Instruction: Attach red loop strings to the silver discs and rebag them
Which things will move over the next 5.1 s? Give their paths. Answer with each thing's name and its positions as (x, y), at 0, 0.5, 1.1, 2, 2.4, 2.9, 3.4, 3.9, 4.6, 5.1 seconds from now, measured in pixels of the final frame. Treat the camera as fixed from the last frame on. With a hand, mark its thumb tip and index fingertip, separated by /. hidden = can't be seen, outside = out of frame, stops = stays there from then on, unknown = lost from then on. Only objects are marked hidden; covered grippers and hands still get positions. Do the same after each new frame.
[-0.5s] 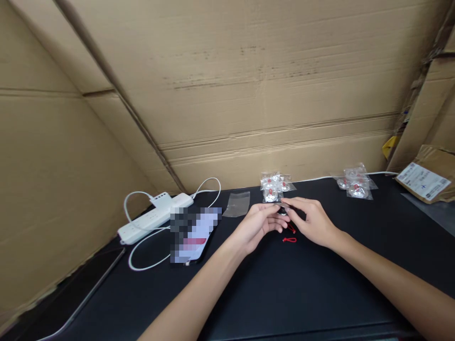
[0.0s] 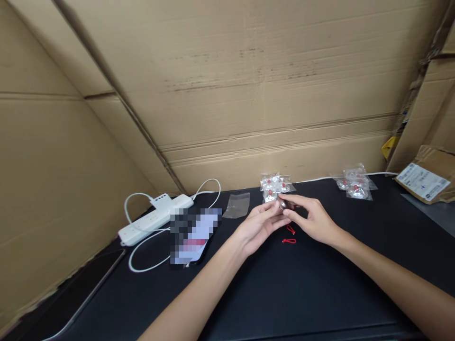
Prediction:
silver disc: (281, 206) (283, 206) (284, 210) (284, 212) (284, 211) (285, 208) (269, 206) (268, 206) (283, 211) (287, 211)
silver disc: (285, 204) (285, 205) (287, 209) (287, 211) (286, 210) (288, 207) (309, 208) hidden hidden hidden
red loop string: (291, 229) (291, 229) (291, 229) (291, 229) (291, 229) (291, 229) (291, 229) (289, 228) (285, 207) (288, 212)
left hand: (282, 203)/(287, 202) (282, 204)/(287, 203) (285, 207)/(287, 209) (285, 209)/(288, 211) (285, 208)/(289, 210) (282, 207)/(288, 208) (275, 206)/(277, 204) (272, 205)/(272, 205) (286, 208)/(292, 209) (290, 211)/(295, 209)
right hand: (286, 212)/(279, 196) (285, 215)/(280, 197) (287, 218)/(282, 200) (288, 222)/(283, 203) (288, 220)/(281, 202) (290, 212)/(282, 199) (309, 203)/(304, 204) (290, 230)/(293, 230) (289, 211)/(285, 207) (294, 209)/(289, 214)

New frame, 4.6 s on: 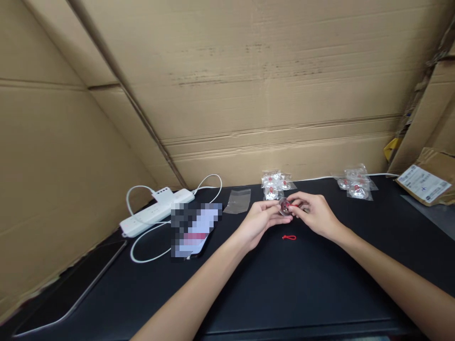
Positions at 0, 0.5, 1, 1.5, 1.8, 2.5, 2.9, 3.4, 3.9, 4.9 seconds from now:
silver disc: (284, 207) (288, 207) (288, 207) (287, 207) (285, 208) (284, 207) (287, 207) (284, 213) (268, 210) (268, 214)
silver disc: hidden hidden hidden hidden hidden hidden hidden hidden (309, 208) (277, 203)
red loop string: (287, 204) (289, 208) (295, 206) (296, 207) (293, 207) (285, 208) (281, 208) (284, 213) hidden hidden
left hand: (287, 205)/(292, 206) (291, 208)/(296, 206) (290, 210)/(291, 203) (288, 204)/(292, 206) (287, 209)/(286, 206) (284, 212)/(281, 206) (284, 208)/(276, 207) (290, 210)/(290, 211) (271, 208)/(275, 209) (276, 197)/(276, 199)
right hand: (290, 208)/(286, 204) (295, 207)/(289, 211) (295, 207)/(291, 211) (293, 207)/(290, 210) (291, 211)/(285, 215) (284, 218)/(282, 204) (283, 218)/(282, 201) (283, 220)/(278, 202) (311, 204)/(310, 204) (287, 212)/(290, 212)

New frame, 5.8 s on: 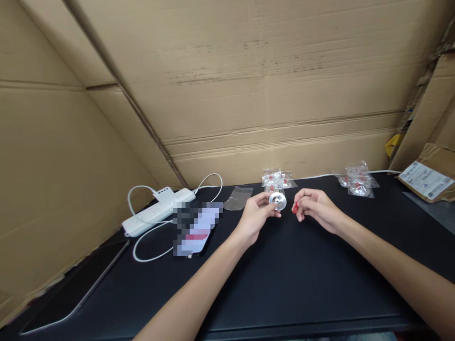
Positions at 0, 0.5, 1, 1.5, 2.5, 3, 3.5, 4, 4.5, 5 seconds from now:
silver disc: hidden hidden hidden hidden hidden hidden hidden (267, 209) (274, 208) (277, 205)
silver disc: (278, 202) (285, 206) (286, 206) (286, 206) (287, 207) (285, 205) (284, 211) (295, 195) (290, 197) (280, 201)
red loop string: (294, 207) (290, 204) (287, 205) (289, 204) (296, 209) (289, 207) (282, 211) (295, 196) (293, 199) (282, 196)
left hand: (283, 203)/(281, 197) (293, 209)/(292, 202) (292, 209)/(292, 199) (292, 210)/(292, 200) (291, 209)/(293, 202) (285, 210)/(281, 204) (283, 206)/(276, 205) (268, 206)/(266, 205) (279, 207)/(277, 203) (280, 205)/(284, 200)
right hand: (297, 204)/(299, 203) (289, 208)/(295, 205) (291, 204)/(286, 206) (291, 207)/(286, 204) (292, 209)/(286, 212) (285, 211)/(284, 197) (290, 211)/(282, 206) (298, 195)/(298, 194) (293, 198)/(288, 192) (288, 211)/(274, 199)

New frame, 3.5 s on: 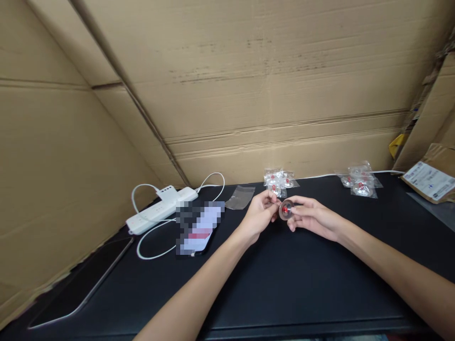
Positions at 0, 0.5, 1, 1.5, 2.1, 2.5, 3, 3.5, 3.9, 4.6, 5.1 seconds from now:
silver disc: hidden (269, 208) (276, 207) (279, 204) (284, 200) (282, 201) (284, 201) (284, 202) (282, 201) (281, 201) (284, 198)
silver disc: (287, 210) (297, 194) (292, 197) (282, 200) (286, 197) (285, 197) (287, 200) (287, 200) (284, 199) (284, 198) (286, 196)
red loop string: (284, 210) (298, 195) (295, 199) (284, 195) (291, 191) (288, 194) (292, 199) (291, 202) (289, 204) (289, 203) hidden
left hand: (285, 205)/(278, 204) (270, 205)/(268, 205) (281, 207)/(279, 202) (282, 205)/(286, 199) (281, 197)/(285, 192) (280, 194)/(283, 192) (285, 198)/(286, 194) (290, 202)/(287, 196) (291, 203)/(287, 196) (291, 203)/(286, 195) (291, 203)/(281, 199)
right hand: (292, 211)/(285, 206) (300, 194)/(300, 194) (296, 198)/(291, 192) (290, 210)/(276, 198) (293, 204)/(283, 190) (291, 205)/(284, 188) (292, 200)/(293, 200) (291, 203)/(293, 203) (290, 208)/(294, 210) (292, 207)/(292, 210) (290, 208)/(289, 207)

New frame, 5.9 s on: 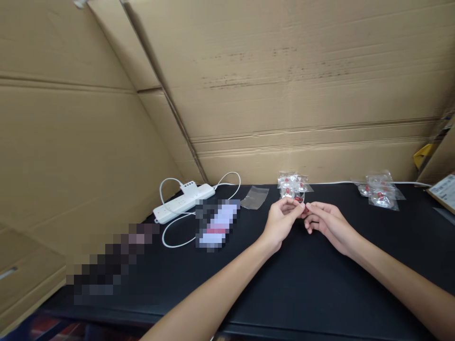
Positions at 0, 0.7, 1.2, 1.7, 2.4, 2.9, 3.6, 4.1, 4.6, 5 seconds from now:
silver disc: (300, 202) (301, 201) (306, 203) (310, 204) (306, 213) (304, 212) (307, 209) (308, 208) (304, 203) (303, 203)
silver disc: (303, 200) (303, 199) (309, 201) (313, 201) (308, 211) (306, 211) (309, 207) (310, 206) (305, 201) (304, 201)
red loop string: (298, 200) (297, 204) (302, 202) (305, 203) (302, 212) (299, 214) (300, 211) (301, 209) stops
red loop string: hidden hidden hidden hidden hidden hidden (303, 199) (306, 202) (309, 206) (309, 205)
left hand: (308, 205)/(303, 207) (308, 207)/(299, 202) (307, 204)/(307, 202) (309, 208)/(310, 209) (315, 223)/(314, 206) (312, 221)/(311, 204) (303, 201)/(303, 206) (304, 202)/(309, 205) (297, 195)/(303, 202) (297, 195)/(303, 201)
right hand: (308, 204)/(305, 213) (308, 204)/(306, 213) (307, 206)/(306, 215) (310, 201)/(309, 213) (307, 209)/(316, 219) (306, 206)/(310, 216) (307, 211)/(301, 206) (305, 210)/(301, 203) (309, 209)/(304, 208) (309, 208)/(306, 209)

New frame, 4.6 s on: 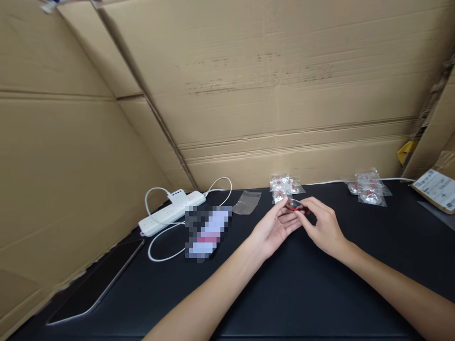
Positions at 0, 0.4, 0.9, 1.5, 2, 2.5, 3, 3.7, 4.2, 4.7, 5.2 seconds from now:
silver disc: (295, 206) (294, 205) (296, 203) (297, 201) (300, 197) (297, 200) (295, 206) (293, 217) (294, 211) (292, 215) (284, 206)
silver disc: (296, 204) (295, 203) (296, 201) (297, 199) (300, 195) (297, 198) (295, 205) (293, 215) (294, 209) (293, 213) (285, 204)
red loop string: (301, 208) (300, 207) (301, 205) (302, 203) (304, 200) (299, 204) (301, 209) (296, 220) (296, 215) (295, 218) (288, 210)
small clear plastic bag: (246, 203) (246, 203) (252, 199) (264, 201) (271, 204) (280, 204) (287, 208) (294, 221) (294, 214) (294, 218) (292, 204)
left hand: (288, 198)/(294, 205) (288, 198)/(295, 203) (253, 198)/(247, 199) (267, 206)/(256, 199) (269, 199)/(269, 197) (278, 199)/(275, 200) (291, 206)/(290, 200) (306, 225)/(310, 219) (300, 213)/(299, 210) (302, 216)/(303, 214) (290, 202)/(292, 199)
right hand: (300, 212)/(295, 211) (300, 211)/(298, 212) (302, 207)/(301, 211) (304, 206)/(303, 210) (305, 202)/(304, 206) (301, 206)/(302, 208) (299, 212)/(300, 218) (297, 224)/(299, 229) (297, 218)/(299, 222) (297, 219)/(298, 226) (298, 207)/(299, 211)

